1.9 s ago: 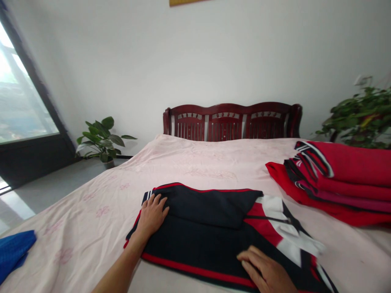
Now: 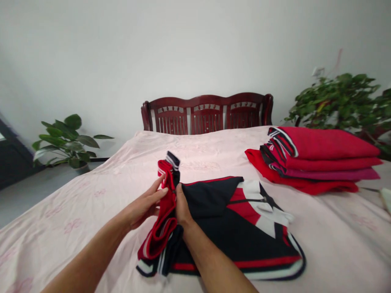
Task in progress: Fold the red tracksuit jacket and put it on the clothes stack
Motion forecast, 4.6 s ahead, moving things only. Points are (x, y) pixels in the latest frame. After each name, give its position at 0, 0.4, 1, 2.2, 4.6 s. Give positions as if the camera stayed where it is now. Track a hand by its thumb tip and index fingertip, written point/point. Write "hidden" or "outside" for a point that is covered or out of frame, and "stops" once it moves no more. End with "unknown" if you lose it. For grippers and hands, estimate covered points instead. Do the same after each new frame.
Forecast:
red and navy tracksuit jacket: (214, 224) (228, 226) (227, 228) (228, 229) (226, 223)
left hand: (168, 188)/(167, 175) (221, 207)/(221, 194) (224, 218)/(222, 204) (196, 220)/(195, 213) (200, 225)/(197, 209)

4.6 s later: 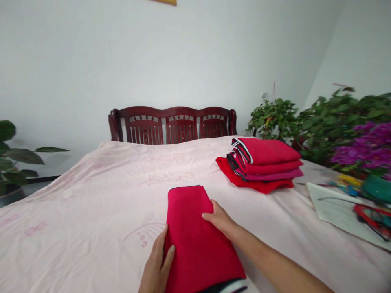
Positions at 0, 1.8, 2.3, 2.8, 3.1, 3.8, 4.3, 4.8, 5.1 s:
red and navy tracksuit jacket: (197, 236) hidden (267, 148) (273, 146) stops

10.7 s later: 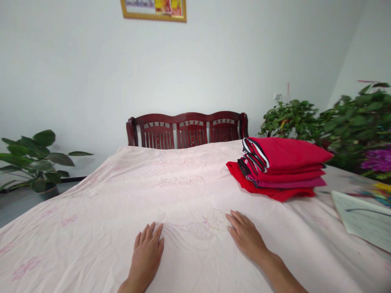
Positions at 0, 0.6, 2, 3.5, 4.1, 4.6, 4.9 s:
red and navy tracksuit jacket: (286, 154) (286, 154) (286, 154) (285, 152) (272, 145) (197, 234) (198, 236)
left hand: (157, 238)/(161, 225) (157, 238)/(161, 225) (157, 238)/(161, 225) (158, 239)/(161, 225) (151, 228)/(147, 218) (145, 226)/(145, 216) (175, 232)/(172, 216)
right hand: (231, 226)/(227, 215) (232, 226)/(227, 216) (231, 226)/(227, 216) (287, 158)/(295, 158) (249, 153)/(241, 143) (219, 227)/(216, 205) (209, 236)/(201, 221)

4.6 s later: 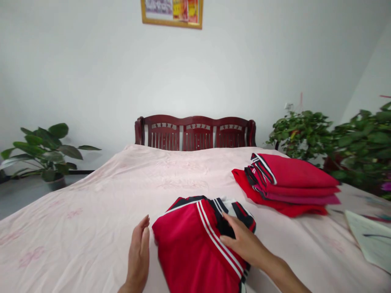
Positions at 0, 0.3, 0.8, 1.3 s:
red and navy tracksuit jacket: (200, 243) (202, 246) (199, 250) (167, 254)
left hand: (147, 229)/(148, 217) (178, 238)/(176, 221) (158, 261)/(169, 243) (99, 223)/(97, 228)
right hand: (223, 238)/(220, 214) (212, 246)/(204, 229) (230, 217)/(227, 204) (234, 219)/(226, 212)

